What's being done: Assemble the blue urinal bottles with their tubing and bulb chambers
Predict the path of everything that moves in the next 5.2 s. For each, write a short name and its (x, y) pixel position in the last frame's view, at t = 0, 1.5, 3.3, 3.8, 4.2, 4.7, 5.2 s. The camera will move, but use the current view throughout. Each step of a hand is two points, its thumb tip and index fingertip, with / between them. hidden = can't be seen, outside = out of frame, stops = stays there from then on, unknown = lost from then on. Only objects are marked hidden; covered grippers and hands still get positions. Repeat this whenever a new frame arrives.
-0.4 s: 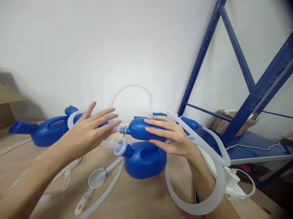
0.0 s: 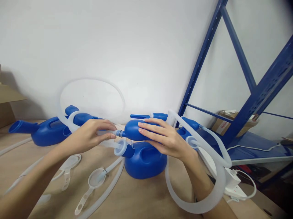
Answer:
blue bulb chamber: (141, 130) (144, 126) (137, 129) (129, 132) (130, 131) (125, 134) (125, 134)
translucent lid with strap: (97, 178) (97, 178) hidden (137, 137) (140, 134) (146, 134) (145, 136)
translucent corrugated tube with funnel cap: (87, 78) (103, 87) (113, 97) (113, 99) (112, 100) (93, 100) (89, 105)
right hand: (147, 139)/(137, 130) (148, 137)/(151, 113) (137, 139)/(140, 115) (135, 143)/(143, 119) (139, 139)/(135, 126) (139, 150)/(143, 124) (132, 150)/(136, 129)

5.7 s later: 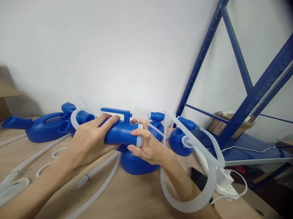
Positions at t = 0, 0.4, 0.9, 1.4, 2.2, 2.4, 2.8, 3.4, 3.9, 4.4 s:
blue bulb chamber: (120, 133) (121, 135) (121, 134) (125, 135) (126, 136) (126, 136) (126, 137) stops
translucent corrugated tube with funnel cap: (83, 101) (87, 101) (83, 95) (5, 80) (5, 62) (4, 64) outside (8, 69) (8, 63) (9, 64)
left hand: (118, 134)/(120, 117) (119, 138)/(119, 119) (121, 135)/(118, 118) (122, 135)/(124, 117) (124, 135)/(126, 113) (122, 134)/(125, 112) (123, 133)/(126, 114) (116, 130)/(129, 115) (112, 131)/(131, 118) (114, 131)/(129, 118)
right hand: (127, 147)/(130, 133) (124, 148)/(129, 125) (124, 148)/(132, 115) (142, 126)/(139, 108) (140, 122)/(135, 118) (139, 123)/(136, 121) (135, 125)/(138, 120) (136, 124)/(136, 118) (137, 125)/(136, 122) (136, 125)/(137, 121)

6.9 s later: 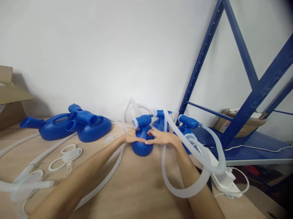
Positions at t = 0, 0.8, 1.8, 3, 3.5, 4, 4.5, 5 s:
blue bulb chamber: (143, 121) (146, 131) stops
translucent lid with strap: (135, 123) (143, 140) stops
blue urinal bottle: (95, 130) (95, 130) (95, 130) (95, 130) (94, 129) (94, 130) (96, 142) (98, 142)
blue bulb chamber: (87, 117) (87, 117) (87, 117) (87, 117) (87, 117) (88, 118) (93, 125) (95, 126)
white plastic ring: (69, 149) (69, 149) (65, 144) (70, 123) (71, 123) (71, 123) (68, 126) (68, 128)
right hand: (144, 143)/(146, 136) (119, 158)/(116, 145) (112, 147)/(113, 147) (127, 162)/(122, 151) unknown

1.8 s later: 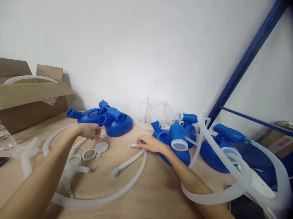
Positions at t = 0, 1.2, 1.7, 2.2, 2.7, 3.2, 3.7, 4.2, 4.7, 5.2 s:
blue urinal bottle: (119, 126) (119, 126) (119, 126) (120, 126) (125, 138) (127, 140) (125, 139) (121, 138) (116, 139) (116, 139)
blue bulb chamber: (115, 114) (115, 114) (116, 114) (117, 114) (121, 122) (122, 123) (123, 123) (123, 123) (121, 123) (126, 119)
white plastic ring: (100, 136) (104, 118) (104, 118) (105, 118) (106, 121) (107, 123) (100, 122) stops
white plastic ring: (89, 155) (89, 155) (89, 155) (89, 155) (89, 155) (89, 155) (89, 155) (87, 155) (102, 124) (106, 116)
left hand: (101, 140)/(97, 137) (112, 118)/(108, 116) (111, 119)/(105, 116) (111, 119)/(110, 117) (112, 124)/(114, 123) (117, 124)/(117, 120) (104, 134)/(99, 128) (93, 157)/(102, 146) (103, 131)/(108, 126) (113, 122)/(115, 111)
right hand: (137, 146)/(137, 146) (157, 166)/(148, 153) unknown

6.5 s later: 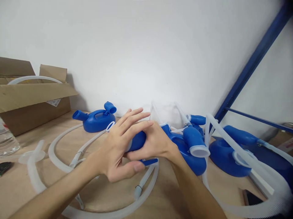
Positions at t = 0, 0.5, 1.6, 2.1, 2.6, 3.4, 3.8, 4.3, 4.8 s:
blue urinal bottle: hidden hidden (134, 145) (135, 144) (135, 138) (136, 144) stops
blue bulb chamber: (138, 141) (136, 135) (133, 124) (135, 122) (135, 122) (137, 120) (138, 121) stops
white plastic ring: (129, 146) (125, 136) (129, 129) (131, 128) (131, 128) (132, 123) (134, 124) (134, 125) (133, 122)
translucent lid with strap: (110, 150) (110, 150) (110, 150) (110, 150) (111, 149) (127, 123) (130, 124) (131, 125) (129, 123)
left hand: (146, 158)/(155, 122) (139, 152)/(147, 106) (133, 137)/(130, 122) (122, 137)/(116, 131) (110, 160)/(116, 146) (130, 129)/(133, 119) (132, 130)/(136, 118) (130, 127)/(136, 119) (134, 128)/(129, 110)
right hand: (124, 150)/(123, 134) (122, 144)/(124, 127) (138, 135)/(139, 129) (137, 133)/(141, 130) (138, 127)/(142, 126) (139, 123)/(143, 113) (140, 122)/(141, 114) (141, 122)/(142, 113) (141, 122)/(142, 115)

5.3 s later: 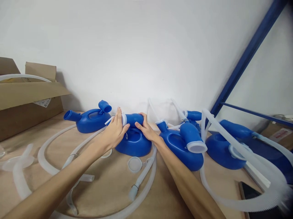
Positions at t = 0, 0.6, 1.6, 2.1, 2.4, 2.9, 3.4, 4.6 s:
left hand: (129, 123)/(121, 107) (126, 137)/(131, 112) (122, 127)/(130, 122) (121, 126)/(129, 121) (118, 126)/(128, 121) (119, 126)/(128, 123) (119, 126)/(127, 123) (116, 125)/(129, 123)
right hand: (135, 121)/(138, 114) (137, 120)/(138, 114) (126, 134)/(144, 108) (125, 132)/(136, 111) (122, 134)/(135, 111) (125, 131)/(136, 112) stops

